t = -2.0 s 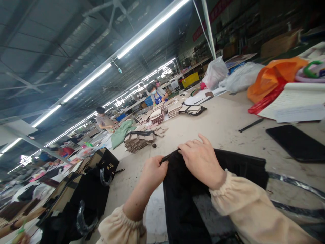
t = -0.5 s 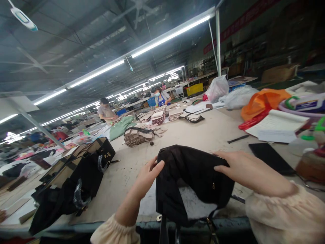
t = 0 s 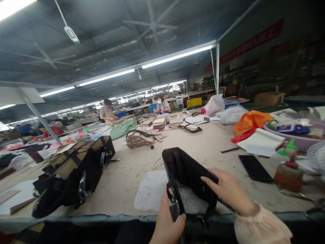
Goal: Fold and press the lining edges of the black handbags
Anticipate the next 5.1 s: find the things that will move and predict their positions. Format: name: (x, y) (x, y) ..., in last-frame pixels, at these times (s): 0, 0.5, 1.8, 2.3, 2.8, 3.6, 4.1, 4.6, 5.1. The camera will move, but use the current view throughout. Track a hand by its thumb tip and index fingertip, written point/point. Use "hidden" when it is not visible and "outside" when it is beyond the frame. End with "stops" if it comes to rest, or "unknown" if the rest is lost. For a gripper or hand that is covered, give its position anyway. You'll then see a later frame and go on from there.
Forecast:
black handbag with lining: (188, 186) (170, 215) (166, 182) (170, 185) (172, 182) (176, 184) stops
left hand: (184, 213)/(171, 186) (152, 233)/(163, 221) unknown
right hand: (204, 176)/(203, 173) (186, 216)/(185, 194) (164, 159)/(162, 158) (164, 160)/(163, 162) (174, 163)/(170, 149) (180, 158)/(174, 152) (180, 157)/(174, 152) (179, 158)/(172, 153) (182, 164)/(174, 151)

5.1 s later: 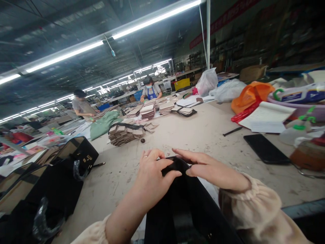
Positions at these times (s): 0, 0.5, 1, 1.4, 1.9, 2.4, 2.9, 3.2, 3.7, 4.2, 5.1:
black handbag with lining: (184, 210) (194, 211) (194, 210) (194, 207) (197, 207) (194, 207) (194, 206) (196, 206) (196, 205) (196, 204) (194, 207)
left hand: (177, 171)/(176, 167) (173, 168)/(180, 174) (174, 169)/(177, 174) (173, 169)/(174, 172) (170, 166)/(170, 174) (167, 163)/(166, 170) (171, 171)/(173, 177) (174, 174)/(178, 178) (170, 162)/(169, 169) (167, 160)/(165, 168) (160, 169)/(153, 182)
right hand: (187, 171)/(172, 150) (187, 170)/(173, 153) (186, 160)/(175, 153) (190, 157)/(178, 152) (191, 156)/(180, 152) (189, 156)/(179, 152) (192, 155)/(182, 151) (193, 153)/(183, 150) (191, 154)/(182, 151) stops

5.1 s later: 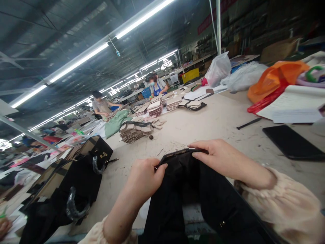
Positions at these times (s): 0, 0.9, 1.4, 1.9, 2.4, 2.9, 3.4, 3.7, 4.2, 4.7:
black handbag with lining: (199, 203) (188, 202) (188, 202) (189, 202) (187, 203) (183, 203) (187, 201) (190, 201) (196, 200) (198, 200)
left hand: (164, 165)/(158, 178) (165, 160)/(157, 172) (163, 158)/(156, 169) (166, 164)/(159, 173) (162, 158)/(155, 172) (161, 156)/(156, 168) (167, 157)/(169, 151) (169, 159)/(168, 155) (173, 156)/(173, 159) (175, 156)/(175, 158)
right hand: (195, 152)/(186, 148) (191, 158)/(184, 158) (189, 159)/(184, 162) (191, 156)/(186, 161) (189, 158)/(186, 164) (188, 157)/(186, 164) (190, 157)/(183, 157) (191, 157)/(182, 150) (191, 155)/(185, 147) (191, 151)/(187, 150)

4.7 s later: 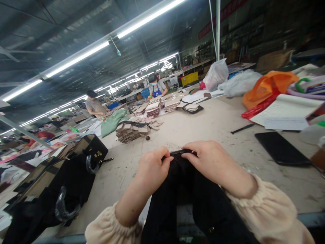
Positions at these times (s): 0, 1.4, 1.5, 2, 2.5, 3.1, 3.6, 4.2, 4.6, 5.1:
black handbag with lining: (189, 202) (184, 202) (184, 202) (186, 201) (187, 200) (187, 200) (187, 199) (183, 201) (183, 202) (178, 203)
left hand: (170, 158)/(169, 159) (168, 158)/(170, 161) (168, 158)/(169, 161) (169, 155)/(169, 160) (169, 155)/(169, 160) (169, 154)/(169, 160) (169, 156)/(168, 160) (162, 160)/(163, 164) (160, 160)/(164, 159) (157, 158)/(154, 170)
right hand: (185, 153)/(181, 152) (183, 154)/(180, 156) (183, 154)/(181, 156) (185, 152)/(182, 155) (185, 152)/(184, 156) (185, 151)/(185, 155) (184, 152)/(186, 158) (183, 153)/(186, 160) (183, 153)/(185, 159) (180, 155)/(181, 162)

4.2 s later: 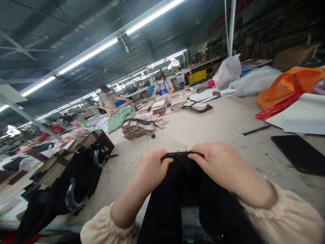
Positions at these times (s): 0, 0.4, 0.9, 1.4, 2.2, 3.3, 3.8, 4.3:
black handbag with lining: (192, 203) (192, 204) (187, 205) (184, 203) (180, 205) (191, 205) (199, 220) (198, 237)
left hand: (170, 159)/(171, 163) (167, 159)/(171, 158) (164, 157)/(161, 169) (165, 154)/(162, 165) (161, 154)/(159, 163) (164, 154)/(163, 163) (173, 172)/(164, 182) (159, 210)/(156, 218)
right hand: (193, 153)/(195, 161) (193, 153)/(194, 159) (190, 155)/(190, 162) (190, 156)/(189, 162) (190, 159)/(191, 167) (210, 155)/(198, 156) (227, 177)/(209, 158) outside/(245, 185)

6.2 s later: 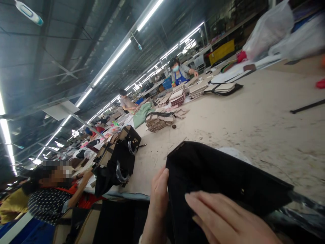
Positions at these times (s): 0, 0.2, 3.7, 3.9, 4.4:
black handbag with lining: (218, 190) (218, 193) (225, 184) stops
left hand: (167, 168)/(176, 168) (165, 169)/(175, 164) (173, 162)/(181, 159) unknown
right hand: (201, 215)/(184, 192) (190, 175)/(177, 159) (180, 161)/(176, 164) (180, 160)/(178, 166) (185, 163)/(183, 171)

